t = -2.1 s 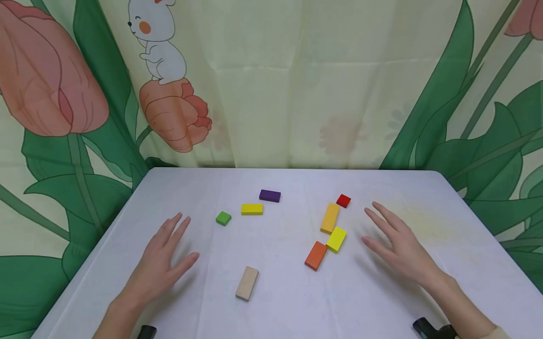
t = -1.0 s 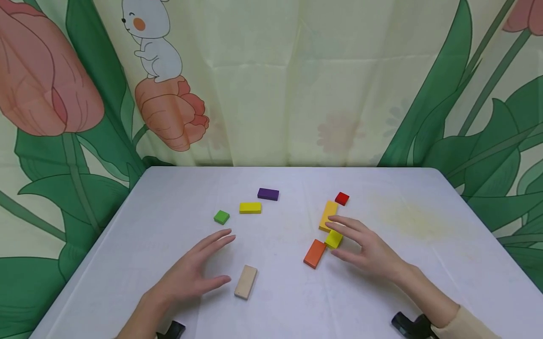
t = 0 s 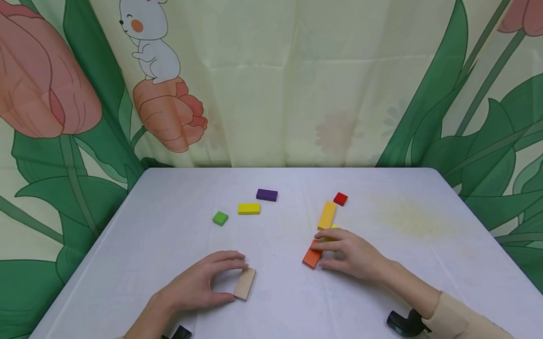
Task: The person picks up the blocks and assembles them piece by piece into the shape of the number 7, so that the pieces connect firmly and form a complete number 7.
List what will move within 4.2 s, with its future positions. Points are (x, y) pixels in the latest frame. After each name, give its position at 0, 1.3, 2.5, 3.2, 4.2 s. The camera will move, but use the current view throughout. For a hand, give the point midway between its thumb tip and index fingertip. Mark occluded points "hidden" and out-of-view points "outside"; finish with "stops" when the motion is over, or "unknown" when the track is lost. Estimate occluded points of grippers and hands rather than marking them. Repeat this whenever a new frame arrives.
plain wooden block: (245, 283) (257, 276) (272, 271) (289, 270) (290, 269)
red-orange block: (313, 254) (303, 246) (300, 245) (295, 238) (294, 238)
left hand: (245, 285) (256, 280) (273, 275) (289, 274) (288, 280)
right hand: (319, 259) (309, 249) (302, 248) (297, 240) (295, 234)

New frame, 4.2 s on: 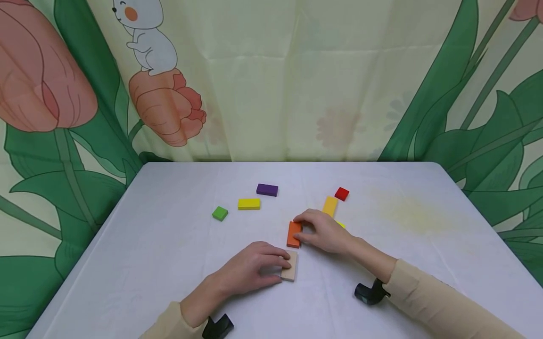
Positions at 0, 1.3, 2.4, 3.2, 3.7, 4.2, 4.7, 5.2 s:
right hand: (296, 231) (294, 235) (295, 236) (295, 236) (295, 236) (298, 231) (317, 209) (330, 218)

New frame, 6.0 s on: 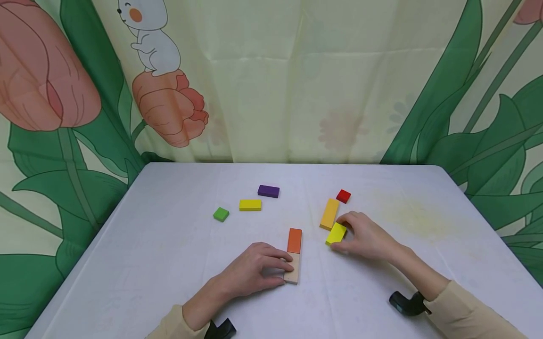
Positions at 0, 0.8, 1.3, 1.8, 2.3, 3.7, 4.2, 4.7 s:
bright yellow block: (336, 234) (331, 225) (314, 215) (302, 212) (299, 213) (297, 217) stops
right hand: (337, 237) (333, 228) (316, 217) (304, 214) (301, 216) stops

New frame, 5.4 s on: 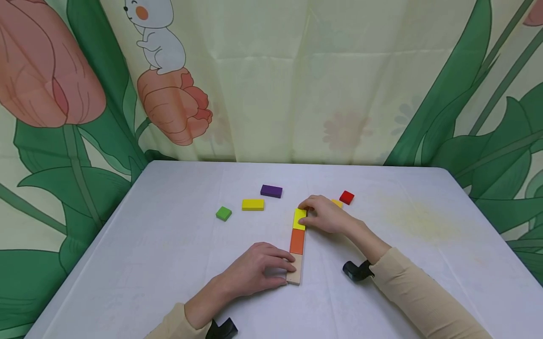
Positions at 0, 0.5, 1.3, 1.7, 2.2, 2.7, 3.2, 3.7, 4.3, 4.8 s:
long amber block: (337, 203) (337, 203) (337, 203) (337, 203) (337, 203) (331, 218) (332, 218) (329, 217) (321, 211) (318, 207)
right hand: (302, 217) (302, 217) (302, 216) (306, 211) (319, 207) (335, 208) (338, 210) (335, 208) (329, 204) (326, 199)

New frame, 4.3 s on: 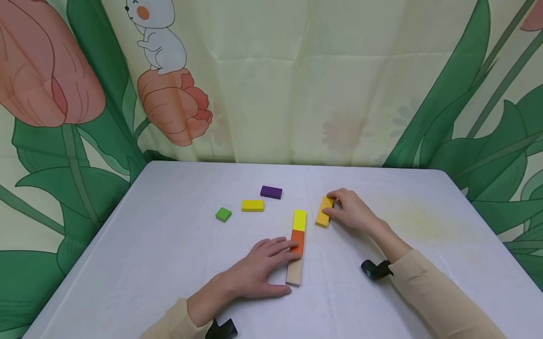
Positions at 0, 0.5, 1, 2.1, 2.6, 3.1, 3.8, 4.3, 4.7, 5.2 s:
long amber block: (325, 211) (321, 207) (318, 200) (306, 196) (303, 196) (302, 197) (302, 197) (302, 198) (303, 201) (304, 202)
right hand: (329, 205) (325, 200) (322, 193) (308, 190) (305, 191) (305, 191) (304, 191) (304, 192) stops

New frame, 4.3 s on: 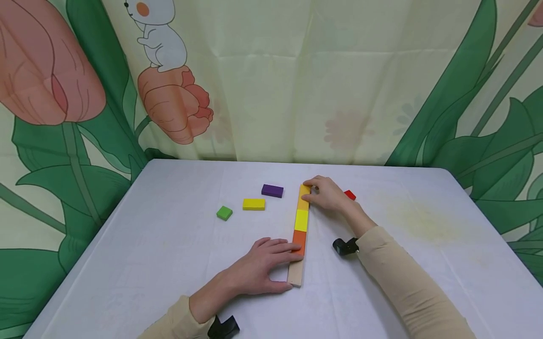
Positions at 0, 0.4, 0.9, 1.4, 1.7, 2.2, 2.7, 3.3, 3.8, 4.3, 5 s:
small red square block: (350, 195) (350, 195) (350, 195) (350, 195) (350, 195) (350, 195) (350, 195) (347, 196) (343, 194) (335, 191) (322, 186)
right hand: (306, 191) (306, 193) (307, 195) (307, 196) (307, 196) (313, 191) (338, 190) (350, 195) (346, 194) (338, 189) (325, 184)

